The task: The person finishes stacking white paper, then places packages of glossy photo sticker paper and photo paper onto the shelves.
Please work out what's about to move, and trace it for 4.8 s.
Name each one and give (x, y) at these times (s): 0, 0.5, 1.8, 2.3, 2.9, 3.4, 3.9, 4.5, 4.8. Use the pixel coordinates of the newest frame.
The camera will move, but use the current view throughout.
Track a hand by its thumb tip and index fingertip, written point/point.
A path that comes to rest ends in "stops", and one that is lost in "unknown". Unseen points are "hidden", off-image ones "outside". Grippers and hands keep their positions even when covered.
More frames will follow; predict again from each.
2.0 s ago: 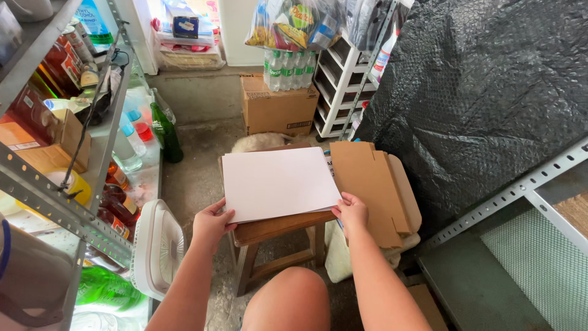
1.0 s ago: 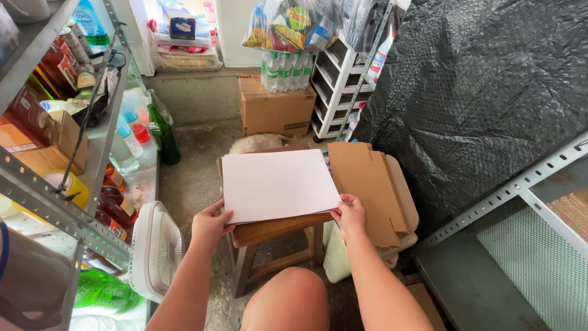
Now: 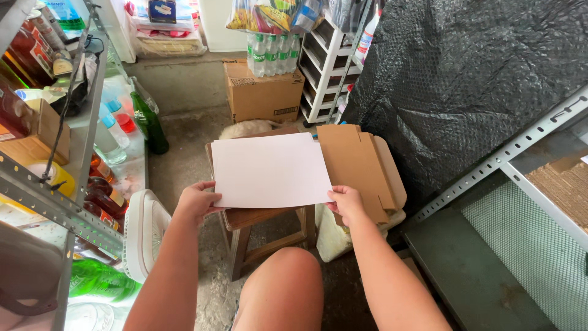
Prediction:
white paper sheet: (271, 174) (272, 174) (303, 161) (429, 167) outside outside outside outside outside
left hand: (225, 197)/(218, 184) (224, 203)/(218, 184) (241, 184)/(240, 159) (350, 183)/(354, 139) (525, 189)/(517, 141) outside outside outside outside
right hand: (325, 192)/(329, 187) (325, 195)/(329, 189) (364, 196)/(369, 184) (515, 248)/(523, 231) outside outside outside outside outside

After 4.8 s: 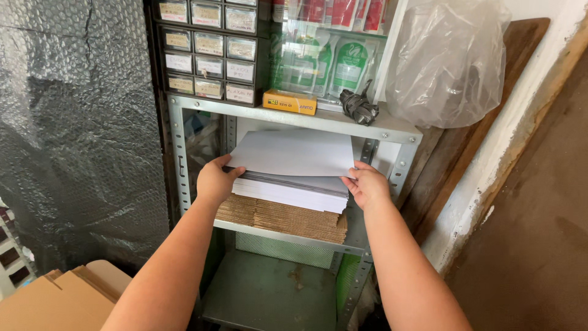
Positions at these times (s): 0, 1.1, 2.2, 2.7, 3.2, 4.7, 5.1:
white paper sheet: (292, 154) (289, 162) stops
left hand: (250, 172)/(233, 161) (247, 174)/(230, 164) (244, 180)/(234, 167) (266, 208)/(267, 178) (261, 212)/(266, 181) (191, 322)/(191, 297) outside
right hand: (351, 170)/(355, 163) (344, 176)/(351, 172) (339, 200)/(331, 192) (322, 211)/(320, 193) (323, 212)/(320, 194) (309, 223)/(313, 198) (224, 258)/(213, 253)

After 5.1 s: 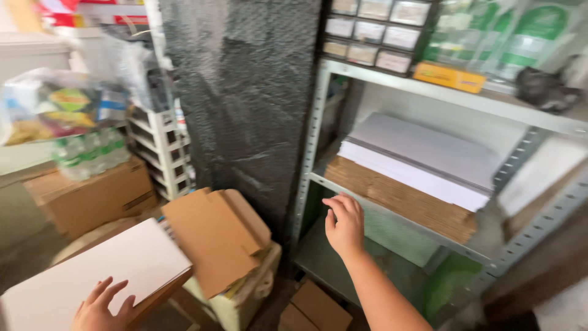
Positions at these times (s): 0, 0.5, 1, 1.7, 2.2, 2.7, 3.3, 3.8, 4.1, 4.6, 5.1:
white paper sheet: (96, 274) (96, 274) (96, 274) (96, 274) (96, 274) (96, 284) (99, 282) (97, 284) (100, 282) (101, 284) (102, 287)
left hand: (137, 298)/(131, 282) outside/(78, 326) outside/(84, 330) outside/(84, 328) outside/(83, 328) outside/(83, 329) outside outside outside outside outside
right hand: (334, 216)/(325, 208) (221, 252)/(207, 249) (135, 316)/(130, 297) (124, 318)/(125, 299) (121, 323)/(126, 299) (117, 323)/(122, 303) (122, 314)/(127, 302) outside (120, 321)/(121, 323) (192, 265)/(206, 254) (188, 267)/(189, 257)

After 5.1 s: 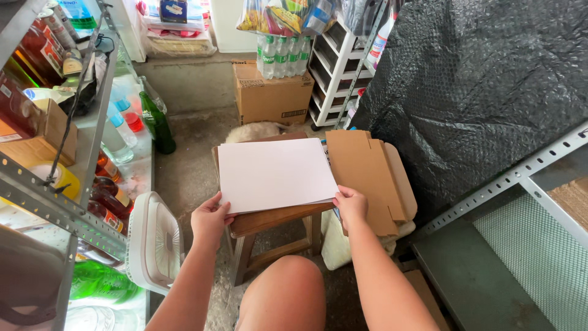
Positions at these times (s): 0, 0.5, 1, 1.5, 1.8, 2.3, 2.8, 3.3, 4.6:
white paper sheet: (277, 175) (277, 174) (277, 174) (278, 174) (277, 176) (278, 183) (278, 182) (278, 182) (309, 172)
left hand: (228, 205)/(219, 195) (229, 206)/(220, 196) (231, 204)/(221, 194) (231, 199)/(222, 188) (228, 199)/(220, 187) (226, 213)/(219, 201) (225, 212)/(218, 201) (226, 213)/(219, 202) (250, 195)/(245, 176)
right hand: (335, 195)/(339, 187) (336, 195)/(339, 188) (335, 195)/(338, 184) (335, 199)/(339, 186) (337, 204)/(339, 193) (338, 214)/(340, 207) (330, 211)/(334, 209) (331, 210)/(335, 207) (370, 206)/(376, 196)

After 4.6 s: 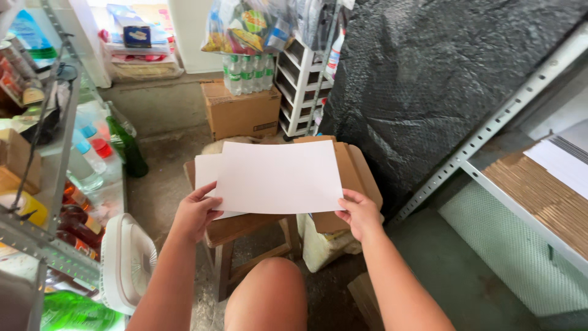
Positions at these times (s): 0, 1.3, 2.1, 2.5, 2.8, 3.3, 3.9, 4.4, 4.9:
white paper sheet: (278, 177) outside outside outside outside outside outside stops
left hand: (223, 205)/(217, 187) (494, 185)/(487, 142) outside outside outside (587, 147)/(582, 128) (577, 147)/(573, 133) stops
right hand: (338, 203)/(342, 193) outside outside outside outside outside outside outside outside

